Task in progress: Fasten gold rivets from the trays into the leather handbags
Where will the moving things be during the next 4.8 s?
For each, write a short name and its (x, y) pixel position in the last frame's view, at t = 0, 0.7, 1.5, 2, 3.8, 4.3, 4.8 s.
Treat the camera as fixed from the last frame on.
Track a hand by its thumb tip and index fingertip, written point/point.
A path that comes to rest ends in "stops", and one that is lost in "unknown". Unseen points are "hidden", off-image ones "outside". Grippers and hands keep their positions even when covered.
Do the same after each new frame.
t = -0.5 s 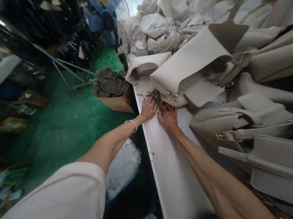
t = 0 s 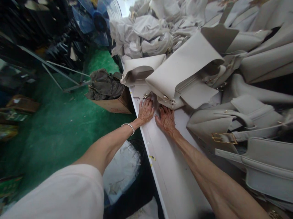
left hand: (153, 106)/(153, 101) (150, 104)/(152, 99) (148, 101)/(148, 95) (147, 101)/(148, 95) unknown
right hand: (157, 114)/(159, 108) (154, 111)/(156, 105) (152, 108)/(155, 102) (152, 108)/(154, 102) unknown

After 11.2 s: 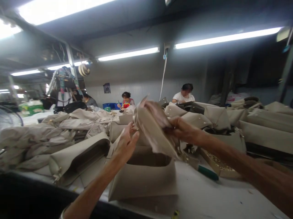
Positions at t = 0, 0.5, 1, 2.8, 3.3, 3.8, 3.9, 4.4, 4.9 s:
beige leather handbag: (144, 175) (149, 179) (144, 181) hidden hidden (144, 174) (145, 173) (122, 172) (121, 173)
beige fabric inner pouch: (153, 129) (146, 154) (141, 173) (150, 169) (150, 169) (148, 170) (151, 170) (142, 171) (140, 174)
left hand: (139, 137)/(135, 125) (143, 177)/(146, 178) (119, 167)/(123, 165) unknown

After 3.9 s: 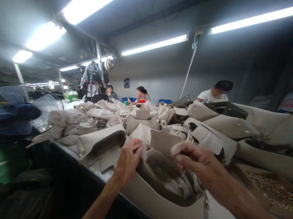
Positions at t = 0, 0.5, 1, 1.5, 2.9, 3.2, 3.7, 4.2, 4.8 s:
beige leather handbag: (163, 182) (137, 175) (135, 175) (143, 193) (149, 186) (145, 183) (138, 179) (142, 180) (152, 191)
beige fabric inner pouch: (167, 176) (157, 175) (155, 178) (150, 180) (141, 178) (139, 183) (139, 187) (139, 188) (147, 177)
left hand: (142, 146)/(142, 144) (138, 145)/(140, 143) (138, 145)/(139, 144) (130, 157)/(135, 148) (129, 151)/(130, 160) (128, 153)/(129, 163) (128, 155)/(131, 165) (130, 157)/(133, 164) (128, 146)/(131, 141)
right hand: (173, 155)/(174, 159) (139, 142)/(142, 145) (138, 142)/(140, 145) (143, 146)/(144, 149) (137, 157)/(138, 159) (134, 162)/(136, 165) (133, 161)/(134, 164) (133, 159)/(139, 163) (174, 146)/(172, 145)

